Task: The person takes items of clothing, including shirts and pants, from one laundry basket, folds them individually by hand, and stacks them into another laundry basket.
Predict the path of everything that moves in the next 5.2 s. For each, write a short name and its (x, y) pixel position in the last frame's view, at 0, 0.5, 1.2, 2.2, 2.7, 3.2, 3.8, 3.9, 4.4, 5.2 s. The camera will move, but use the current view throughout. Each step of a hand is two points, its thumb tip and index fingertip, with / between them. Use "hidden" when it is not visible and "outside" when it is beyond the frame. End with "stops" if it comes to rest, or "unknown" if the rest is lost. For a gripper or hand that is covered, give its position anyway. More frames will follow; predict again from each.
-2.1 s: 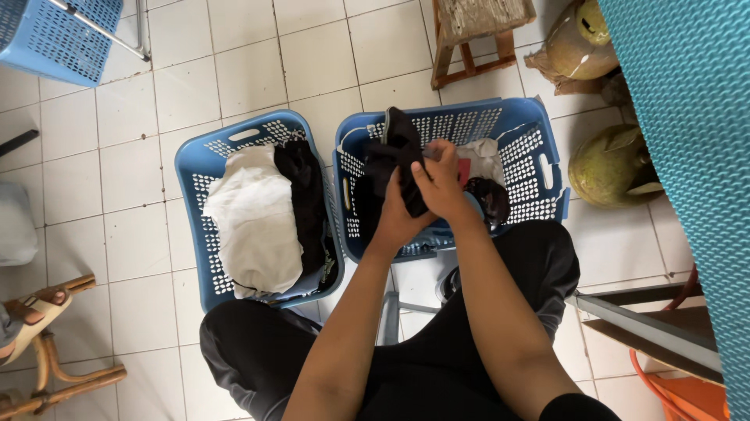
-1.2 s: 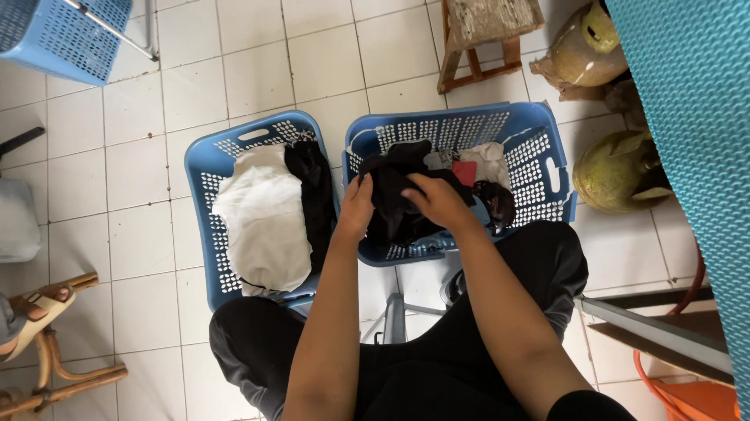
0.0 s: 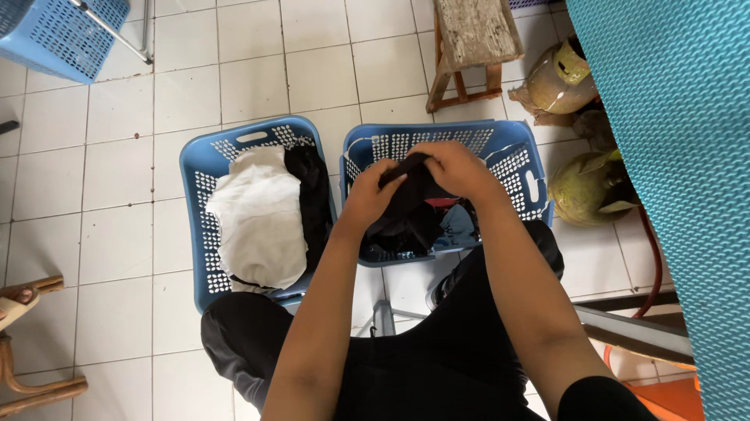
black garment: (408, 205) (409, 185) (439, 166) (386, 198) (377, 190) (409, 188) (419, 169) (419, 174) (416, 173) (400, 179)
left hand: (404, 178)/(403, 171) (344, 198)/(352, 193) (356, 212)/(345, 230) (344, 174)/(338, 192) (316, 159)/(330, 179) (356, 240)/(348, 240) (360, 218)/(341, 204) (355, 233)/(346, 223) (341, 208)/(327, 223) (380, 214)/(381, 236)
right hand: (425, 160)/(407, 153) (458, 123)/(449, 112) (503, 90)/(490, 95) (426, 180)/(431, 173) (415, 190)/(425, 157) (468, 121)/(476, 121) (503, 111)/(501, 112) (502, 109)/(500, 106) (507, 116)/(505, 109) (427, 120)/(418, 124)

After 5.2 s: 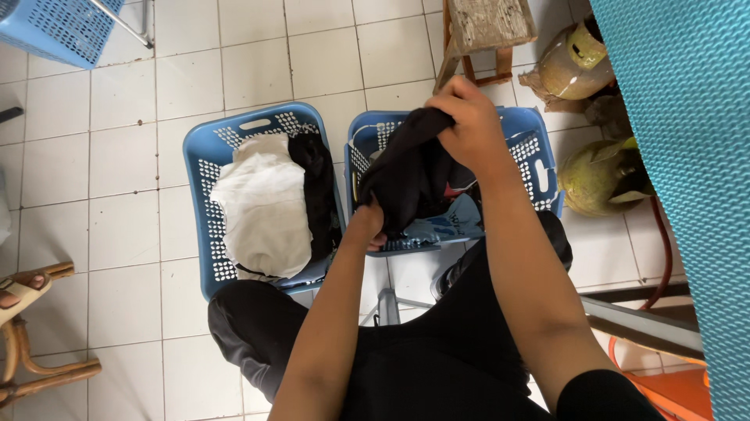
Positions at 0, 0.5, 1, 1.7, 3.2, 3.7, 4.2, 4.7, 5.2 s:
black garment: (405, 170) (377, 181) (374, 173) (372, 184) (418, 134) (420, 150) (407, 173) (429, 139) (416, 138)
left hand: (385, 206)/(385, 227) (314, 158)/(354, 150) (343, 141)/(359, 140) (323, 138)/(352, 135) (328, 113)/(301, 138) (337, 125)/(303, 135) (356, 186)/(338, 153) (319, 130)/(322, 118) (300, 120)/(303, 115)
right hand: (434, 109)/(425, 113) (418, 170)/(416, 165) (378, 204)/(402, 200) (427, 155)/(428, 157) (506, 91)/(501, 90) (544, 95)/(541, 97) (473, 167)/(539, 91) (530, 108)/(541, 89) (520, 105)/(514, 108)

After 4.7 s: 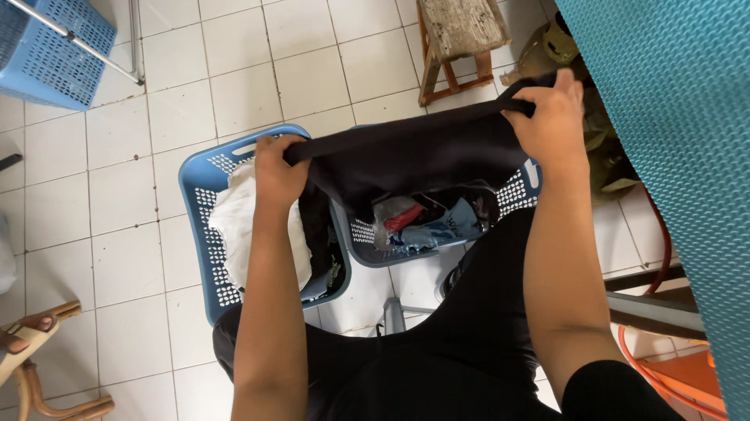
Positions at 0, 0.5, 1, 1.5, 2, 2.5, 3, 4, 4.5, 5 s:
black garment: (412, 152) (399, 153) (395, 167) (391, 180) (368, 207) (367, 204) (378, 178) (389, 159) (385, 156) (374, 183)
left hand: (306, 153)/(308, 143) (286, 146)/(289, 141) (281, 145)/(293, 143) (339, 158)/(339, 154) (371, 158)/(363, 167) (356, 166)/(343, 173) (278, 165)/(268, 165) (305, 180)/(264, 155) (286, 157)/(282, 152) (306, 162)/(307, 179)
right hand: (506, 112)/(515, 94) (496, 112)/(490, 114) (496, 133)/(495, 123) (463, 112)/(490, 88) (368, 194)/(367, 177) (374, 189)/(375, 167) (477, 137)/(469, 121) (512, 79)/(516, 77) (497, 87)/(503, 96) (429, 126)/(434, 126)

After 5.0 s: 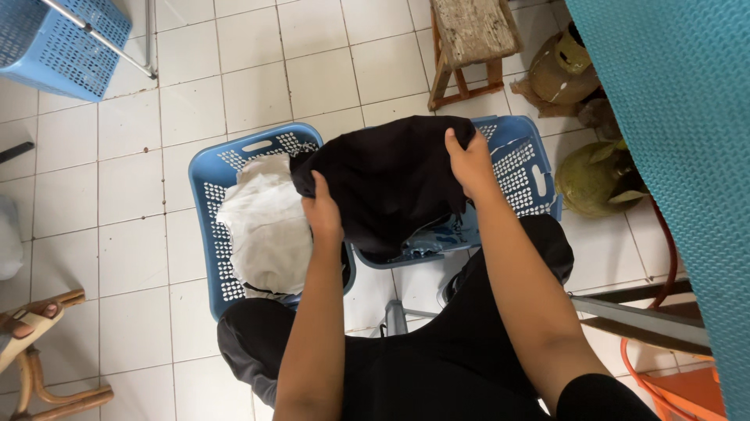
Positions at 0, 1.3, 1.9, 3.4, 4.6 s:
black garment: (387, 181) (372, 177) (390, 139) (373, 186) (401, 172)
left hand: (321, 157)/(320, 174) (337, 160)/(332, 141) (368, 171)/(370, 155) (412, 184)/(402, 154) (372, 168)/(355, 156)
right hand: (445, 127)/(450, 127) (403, 169)/(399, 143) (426, 103)/(418, 105) (413, 170)/(388, 174) (454, 137)/(420, 141)

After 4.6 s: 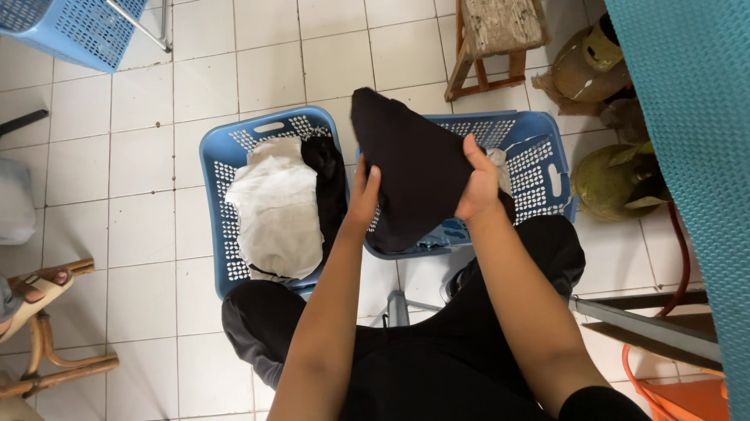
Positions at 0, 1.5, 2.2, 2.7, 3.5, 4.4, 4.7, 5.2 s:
black garment: (410, 170) (406, 146) (398, 175) (386, 167) (362, 189) (381, 182) (371, 182) (409, 172)
left hand: (380, 163)/(363, 150) (352, 194)/(354, 202) (375, 208)/(382, 215) (321, 172)/(366, 166) (334, 210)/(352, 181) (332, 204)/(350, 175) (356, 196)/(360, 179) (280, 226)/(331, 196)
right hand: (466, 137)/(431, 139) (442, 123)/(426, 118) (447, 133)/(425, 131) (375, 211)/(366, 198) (416, 191)/(431, 220) (467, 174)/(447, 161) (444, 168)/(409, 168) (456, 165)/(443, 157)

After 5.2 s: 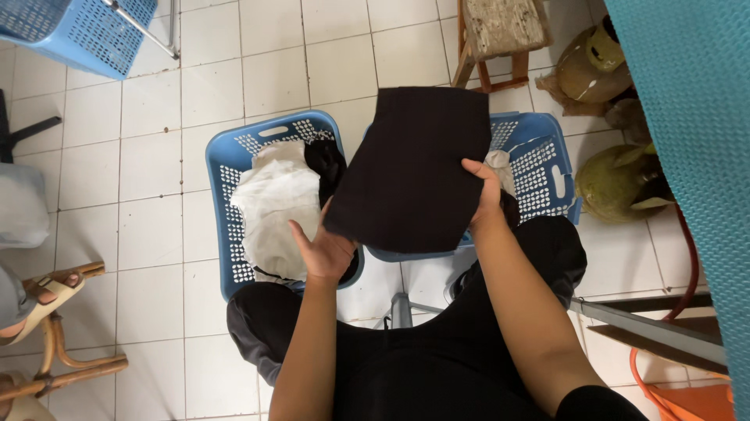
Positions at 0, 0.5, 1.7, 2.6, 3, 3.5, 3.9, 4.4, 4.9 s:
black garment: (412, 170) (397, 213) (396, 183) (309, 175) (281, 199) (276, 192) (283, 194) stops
left hand: (285, 223)/(335, 193) (371, 228)/(356, 213) (364, 218)/(354, 183) (266, 210)/(231, 177) (279, 247)/(245, 239) (296, 228)/(274, 216) (308, 238)/(285, 219) (314, 239)/(287, 219) (332, 230)/(311, 200)
right hand: (460, 162)/(447, 155) (440, 157)/(418, 174) (475, 165)/(439, 159) (353, 167)/(342, 154) (305, 192)/(320, 162) (293, 223)/(288, 193) (296, 225)/(294, 198) (306, 229)/(304, 204) (361, 237)/(352, 226)

